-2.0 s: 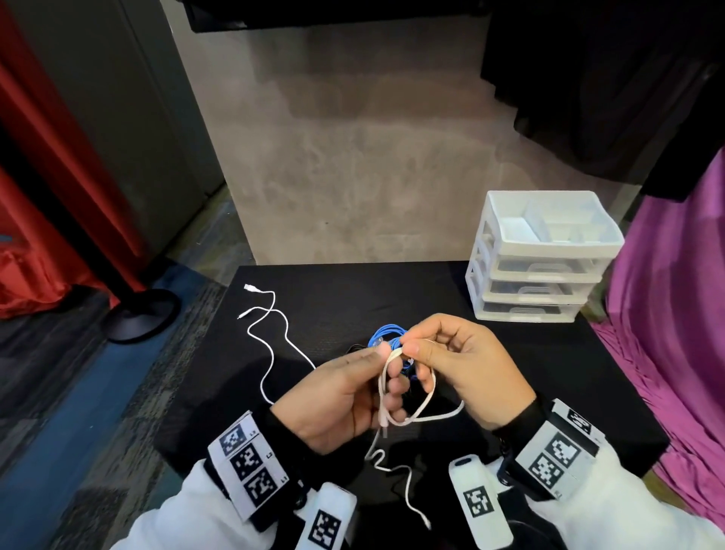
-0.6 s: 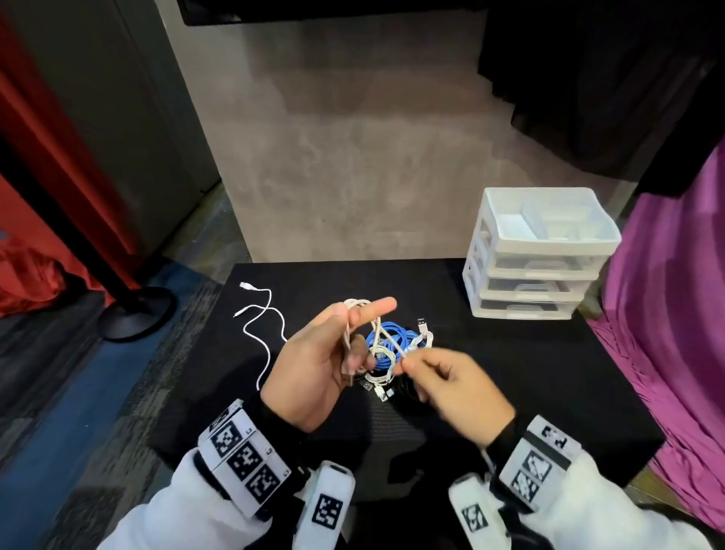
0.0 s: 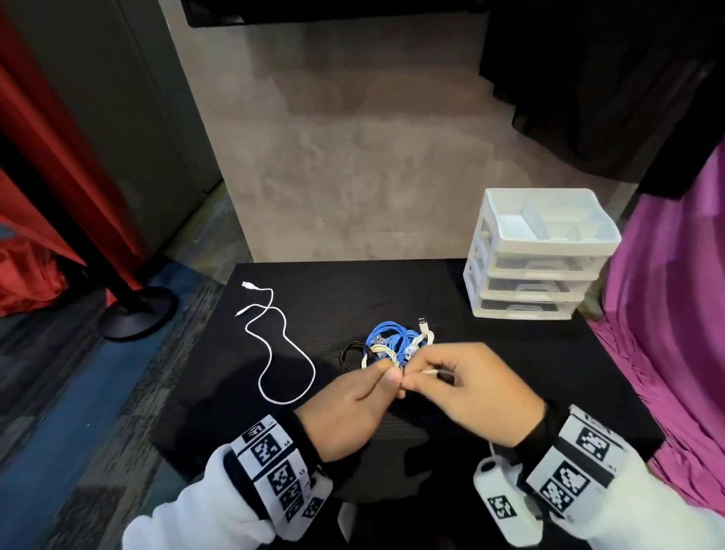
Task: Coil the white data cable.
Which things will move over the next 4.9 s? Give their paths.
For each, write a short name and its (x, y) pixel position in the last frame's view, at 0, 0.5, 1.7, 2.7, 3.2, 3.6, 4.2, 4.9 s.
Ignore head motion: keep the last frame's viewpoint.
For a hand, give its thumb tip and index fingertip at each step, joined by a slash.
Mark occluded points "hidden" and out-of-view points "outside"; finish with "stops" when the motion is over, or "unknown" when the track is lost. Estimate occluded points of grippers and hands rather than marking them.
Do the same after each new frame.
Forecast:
off-white data cable: (406, 373) (379, 360) (411, 390) (404, 367) (415, 368) (399, 366) (402, 369) (409, 361)
left hand: (397, 366)/(399, 393) (356, 326)/(361, 353) (394, 360)/(401, 396) (382, 342)/(393, 372) (388, 341)/(401, 362) (378, 334)/(388, 357) (384, 341)/(395, 363) (382, 334)/(393, 354)
right hand: (403, 381)/(410, 391) (423, 372)/(407, 368) (409, 356)/(409, 376) (404, 363)/(389, 357) (420, 372)/(402, 340) (419, 358)/(399, 349) (422, 347)/(419, 350) (409, 359)/(400, 360)

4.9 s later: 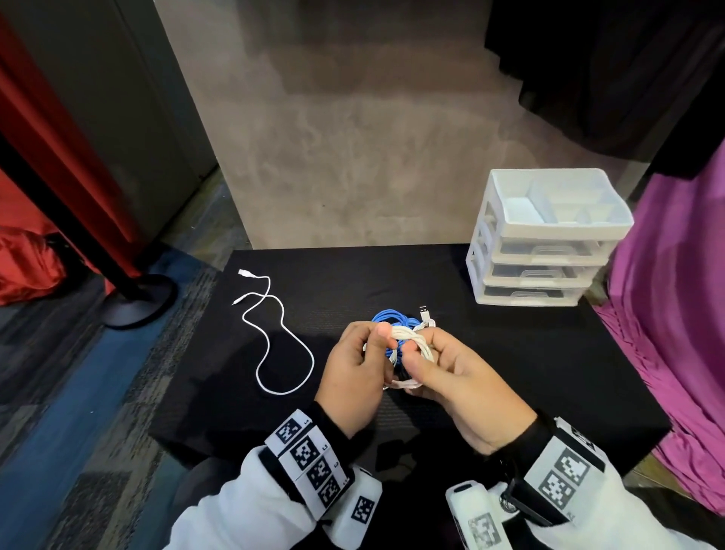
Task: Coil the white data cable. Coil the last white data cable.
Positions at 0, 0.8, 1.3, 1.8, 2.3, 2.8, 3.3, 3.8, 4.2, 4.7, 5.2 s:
off-white data cable: (410, 354) (399, 363) (392, 377) (390, 370) (387, 354) (382, 357) (389, 362) stops
bright white data cable: (273, 332) (273, 332) (273, 332) (273, 332) (273, 332) (269, 325) (276, 332) (406, 312) (464, 300) (469, 328) (459, 331)
left hand: (381, 324)/(393, 345) (390, 343)/(396, 345) (382, 359)/(385, 358) (378, 354)/(369, 347) (370, 351)/(364, 342) (305, 381)/(302, 379) (320, 381)/(313, 383) (334, 334)/(326, 354) (293, 336)/(288, 358) (366, 389)/(366, 382) (349, 403)/(345, 405)
right hand: (410, 351)/(401, 351) (429, 368)/(412, 352) (413, 372)/(401, 365) (405, 380)/(404, 356) (404, 369)/(403, 341) (414, 364)/(406, 355) (380, 376)/(369, 359) (456, 292)/(449, 309) (572, 259)/(563, 276) (530, 273)/(518, 293) (524, 294)/(515, 312)

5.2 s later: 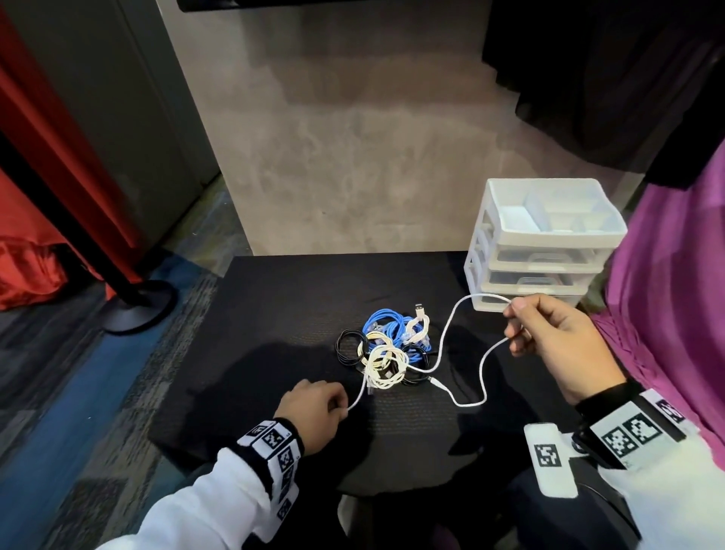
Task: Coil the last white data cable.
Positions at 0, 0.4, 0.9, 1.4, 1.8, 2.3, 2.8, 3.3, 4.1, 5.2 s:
bright white data cable: (451, 335) (428, 370) (403, 347) (381, 329) (429, 315) (412, 317) (394, 338) (399, 353) (348, 320) (359, 321)
left hand: (346, 408)/(342, 410) (393, 370)/(396, 380) (390, 343)/(395, 363) (371, 298)/(382, 319) (407, 318)/(426, 333) (403, 308)/(408, 318) (384, 320)/(378, 338) (394, 316)/(412, 347) (332, 281)/(352, 287) (358, 313)/(374, 319)
right hand: (517, 300)/(508, 317) (410, 376)/(404, 334) (418, 351)/(408, 355) (399, 359)/(401, 374) (428, 310)/(423, 320) (415, 296)/(420, 304) (398, 315)/(405, 323) (405, 319)/(403, 326) (372, 387)/(373, 404) (382, 396)/(386, 414)

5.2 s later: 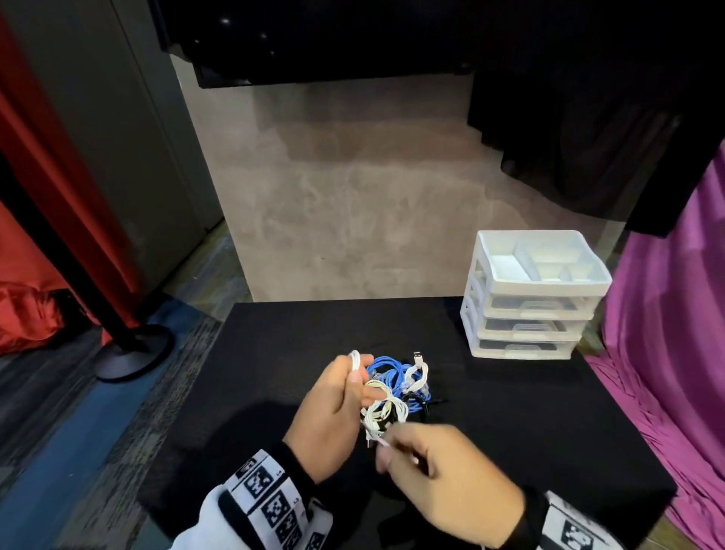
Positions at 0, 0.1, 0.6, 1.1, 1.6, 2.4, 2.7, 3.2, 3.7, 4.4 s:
bright white data cable: (358, 376) (383, 403) (375, 387) (357, 378) (390, 387) (396, 390) (404, 399) (342, 370) (383, 376) (393, 393)
left hand: (357, 367)/(373, 372) (376, 386)/(386, 407) (361, 375)/(381, 390) (340, 353)/(370, 359) (365, 375)/(388, 400) (375, 378)/(392, 397) (381, 382)/(399, 398) (327, 351)/(340, 363) (360, 361)/(381, 369) (377, 374)/(398, 384)
right hand: (382, 453)/(385, 472) (402, 420)/(404, 440) (410, 398)/(411, 409) (392, 459)/(389, 468) (390, 393)/(386, 396) (405, 393)/(389, 388) (402, 401)/(387, 393) (423, 441)/(411, 438) (427, 396)/(416, 384) (395, 401)/(392, 402)

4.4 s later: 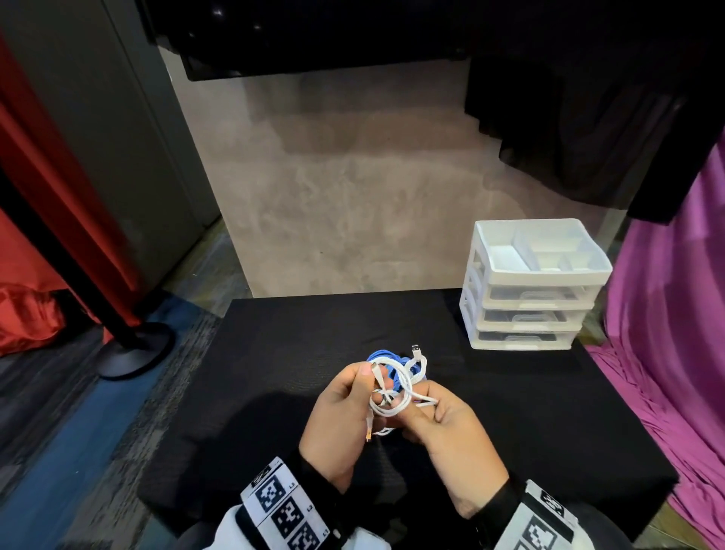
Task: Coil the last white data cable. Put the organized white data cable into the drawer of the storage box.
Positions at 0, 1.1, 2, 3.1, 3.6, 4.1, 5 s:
bright white data cable: (391, 387) (393, 416) (394, 415) (371, 400) (347, 403) stops
left hand: (374, 368)/(396, 377) (382, 379)/(389, 408) (383, 377)/(388, 399) (361, 395)/(358, 396) (338, 392)/(335, 395) unknown
right hand: (392, 395)/(389, 396) (411, 387)/(401, 382) (399, 412)/(398, 395) (407, 399)/(404, 394) (449, 411)/(443, 416) unknown

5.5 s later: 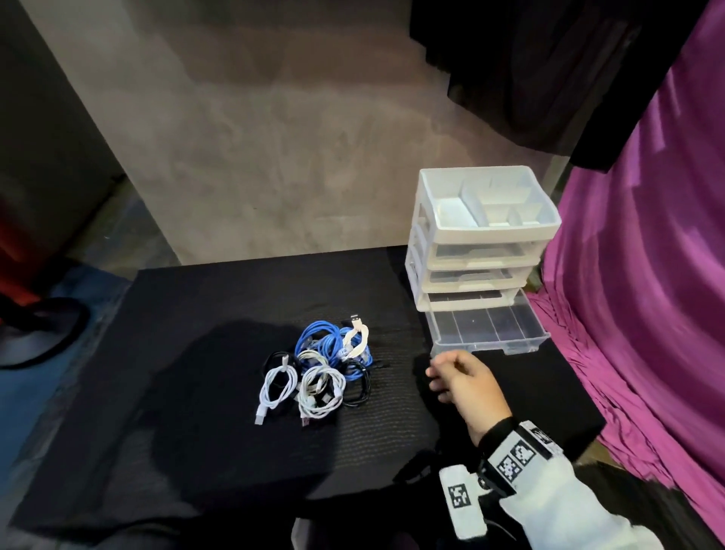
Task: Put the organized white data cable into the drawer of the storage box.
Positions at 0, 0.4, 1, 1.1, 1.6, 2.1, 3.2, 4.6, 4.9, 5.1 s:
off-white data cable: (321, 392) hidden hidden hidden (457, 324) stops
small coiled white cable: (353, 340) (353, 340) (353, 340) (353, 340) hidden hidden (497, 324) stops
coiled cream cable: (310, 365) (310, 365) (310, 365) (310, 365) (310, 365) (310, 365) hidden (454, 323) stops

